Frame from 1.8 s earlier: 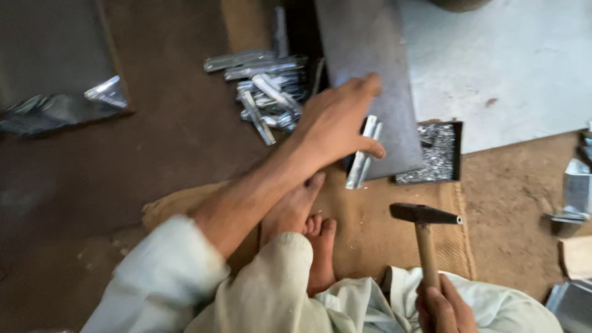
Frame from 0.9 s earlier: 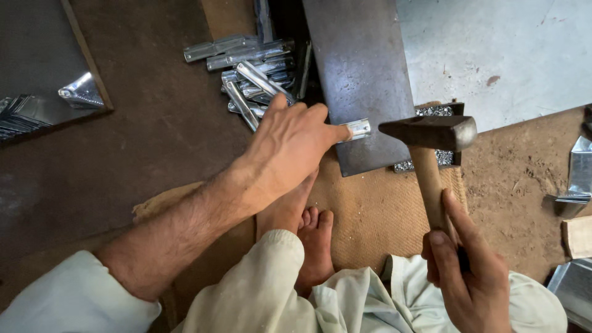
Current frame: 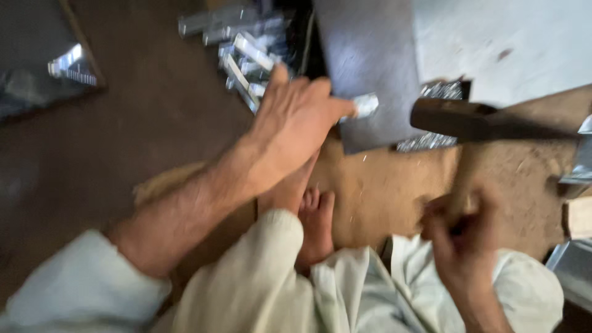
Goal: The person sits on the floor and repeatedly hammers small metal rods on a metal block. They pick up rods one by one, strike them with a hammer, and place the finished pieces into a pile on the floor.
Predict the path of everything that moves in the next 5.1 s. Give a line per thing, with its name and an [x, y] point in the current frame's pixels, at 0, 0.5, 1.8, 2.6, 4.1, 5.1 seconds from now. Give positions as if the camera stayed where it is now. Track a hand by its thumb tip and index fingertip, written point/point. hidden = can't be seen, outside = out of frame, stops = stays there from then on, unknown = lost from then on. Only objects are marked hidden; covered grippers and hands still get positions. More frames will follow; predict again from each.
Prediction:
hammer with light wooden handle: [465, 176] [471, 177] [422, 222] [422, 216] [433, 163] [410, 223]
shiny folded metal rod: [356, 108] [358, 105] [196, 176] [343, 110] [352, 107] [326, 127]
left hand: [333, 114]/[355, 109] [329, 114]/[353, 109] [256, 165]/[257, 149] [341, 125]/[354, 111] [351, 125]/[354, 112] [341, 129]/[330, 110]
right hand: [432, 205]/[481, 171] [421, 183]/[434, 157] [425, 207]/[428, 196] [426, 135]/[445, 125] [437, 209]/[443, 170] [420, 222]/[426, 216]

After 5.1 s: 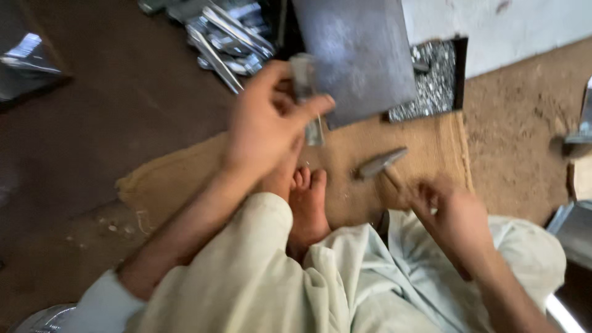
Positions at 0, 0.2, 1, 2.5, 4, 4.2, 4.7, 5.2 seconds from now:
hammer with light wooden handle: [407, 196] [405, 197] hidden [498, 207] [498, 175] stops
shiny folded metal rod: [308, 100] [284, 99] [286, 67] [314, 71] [211, 126] [208, 128] [199, 134] [190, 141]
small dark metal punch: [421, 68] [421, 68] [369, 91] hidden [416, 67] stops
left hand: [324, 101]/[311, 80] [290, 85]/[289, 91] [276, 55]/[280, 62] [308, 60]/[307, 74] [296, 136]/[300, 118] [293, 147]/[301, 122] [299, 142]/[307, 122] [300, 143]/[306, 120]
right hand: [417, 195]/[423, 188] [418, 114]/[422, 104] [351, 103]/[365, 87] [445, 189]/[448, 168] [479, 311]/[502, 306] [463, 311]/[484, 308] [508, 262]/[515, 269] [536, 273]/[535, 278]

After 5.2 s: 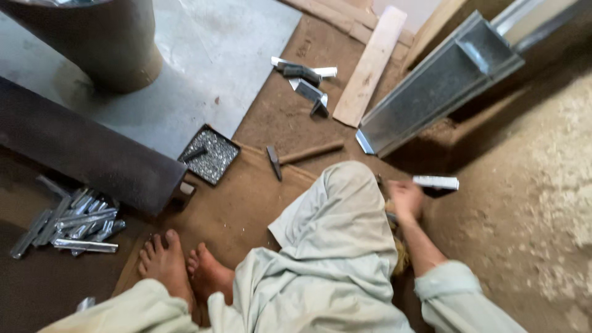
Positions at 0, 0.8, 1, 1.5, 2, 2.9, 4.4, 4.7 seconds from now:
hammer with dark wooden handle: hidden hidden hidden hidden hidden [189, 168] [90, 193] [90, 193]
shiny folded metal rod: [86, 304] [111, 252] [116, 240] [129, 213] [132, 195] [125, 189] [163, 219] [173, 236]
flat bent sheet-metal strip: [436, 183] [242, 195] [228, 184] stops
left hand: [178, 242]/[169, 226] [173, 232]/[161, 221] [166, 234]/[160, 219] [164, 232]/[157, 219] [127, 208]/[124, 205] [122, 207]/[118, 195] [147, 232]/[163, 229] [174, 242]/[179, 236]
right hand: [389, 176]/[395, 179] [237, 194]/[243, 195] [314, 165]/[314, 151] [379, 200]/[388, 196] unknown

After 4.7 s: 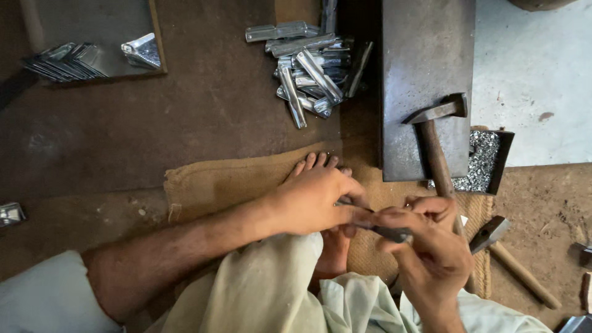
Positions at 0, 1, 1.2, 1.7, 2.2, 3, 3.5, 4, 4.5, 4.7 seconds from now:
hammer with dark wooden handle: [440, 174] [487, 212] [501, 254] [466, 237] [465, 208] [452, 168] [452, 168] [462, 204] [491, 201] [476, 181]
shiny folded metal rod: [375, 225] [408, 161] [405, 160] [419, 146] [418, 137] [416, 182] [418, 185] [416, 123] stops
left hand: [366, 224]/[363, 208] [410, 148]/[421, 140] [406, 149]/[416, 141] [397, 130]/[422, 115] [406, 160]/[391, 91] [407, 203]/[415, 169] [403, 195]/[411, 175] [393, 113]/[382, 97] [405, 155]/[390, 93] [406, 151]/[390, 92]
right hand: [373, 237]/[385, 220] [469, 262]/[488, 232] [481, 284]/[500, 250] [457, 282]/[479, 251] [456, 256]/[475, 220] [397, 206]/[400, 182] [397, 202]/[403, 180] [445, 243]/[462, 223] [461, 251]/[494, 214] [455, 232]/[481, 196]

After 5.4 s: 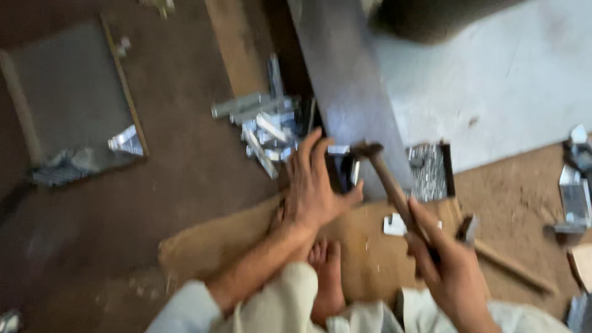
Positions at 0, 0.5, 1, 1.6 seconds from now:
hammer with dark wooden handle: [398, 199] [411, 209] [407, 205] [405, 220]
shiny folded metal rod: [352, 159] [211, 180] [201, 184] [188, 189]
shiny folded metal rod: [238, 105] [238, 105] [238, 105] [334, 158]
left hand: [358, 182]/[327, 138] [227, 202]/[195, 165] [226, 111]/[219, 95] [325, 162]/[323, 154]
right hand: [418, 245]/[425, 207] [419, 251]/[427, 215] [414, 250]/[425, 216] [414, 266]/[423, 230]

